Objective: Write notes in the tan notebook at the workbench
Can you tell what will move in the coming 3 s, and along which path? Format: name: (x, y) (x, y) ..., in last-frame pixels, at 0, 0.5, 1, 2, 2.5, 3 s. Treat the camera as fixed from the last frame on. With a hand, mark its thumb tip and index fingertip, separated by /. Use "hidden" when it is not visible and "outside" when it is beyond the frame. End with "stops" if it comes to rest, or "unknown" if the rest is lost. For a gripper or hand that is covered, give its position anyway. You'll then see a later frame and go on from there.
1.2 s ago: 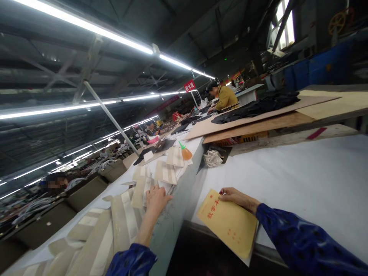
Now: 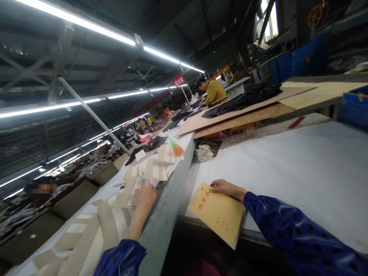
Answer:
tan notebook with red lettering: (218, 213) (217, 212) (216, 211) (171, 183) (162, 182) hidden
left hand: (153, 189)/(152, 192) (158, 184)/(160, 185) (159, 184)/(160, 185) (151, 183)/(155, 184) (148, 184)/(154, 184) (146, 186)/(152, 184)
right hand: (209, 189)/(211, 191) (209, 189)/(211, 192) (208, 188)/(209, 189) (174, 168)/(176, 167) (163, 172)/(166, 168) (155, 181)/(158, 182)

